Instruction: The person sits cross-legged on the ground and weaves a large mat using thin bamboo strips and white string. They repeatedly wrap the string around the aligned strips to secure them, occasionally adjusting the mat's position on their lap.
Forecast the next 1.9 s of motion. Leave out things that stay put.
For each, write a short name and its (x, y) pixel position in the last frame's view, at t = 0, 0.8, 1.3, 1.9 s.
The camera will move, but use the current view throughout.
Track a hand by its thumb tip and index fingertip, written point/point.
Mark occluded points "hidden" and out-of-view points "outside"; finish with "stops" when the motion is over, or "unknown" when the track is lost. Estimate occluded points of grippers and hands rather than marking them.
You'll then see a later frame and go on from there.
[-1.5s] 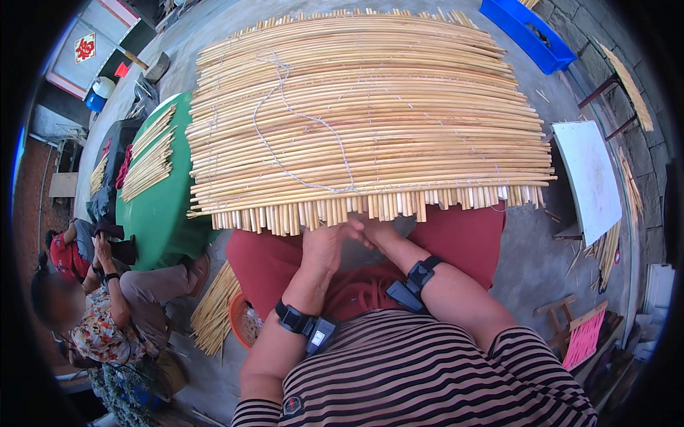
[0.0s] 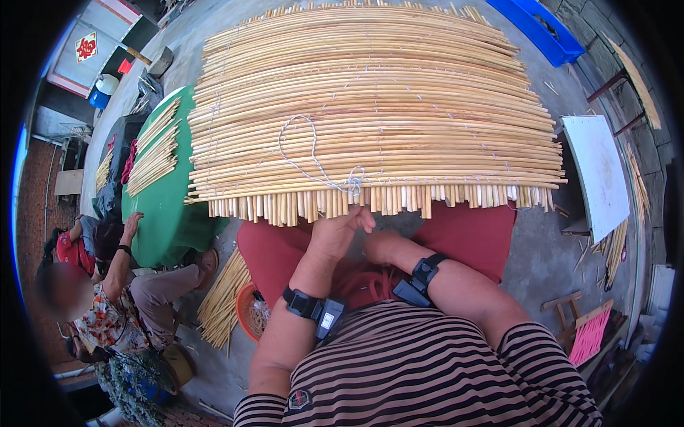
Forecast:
white string: (318, 160) (314, 156) (314, 148) (316, 215)
left hand: (356, 204)/(362, 194) (352, 247)/(356, 232) (318, 184)/(323, 177) (304, 237)/(303, 202)
right hand: (372, 252)/(376, 258) (368, 219)/(369, 218) (358, 202)/(361, 224) (385, 183)/(362, 202)

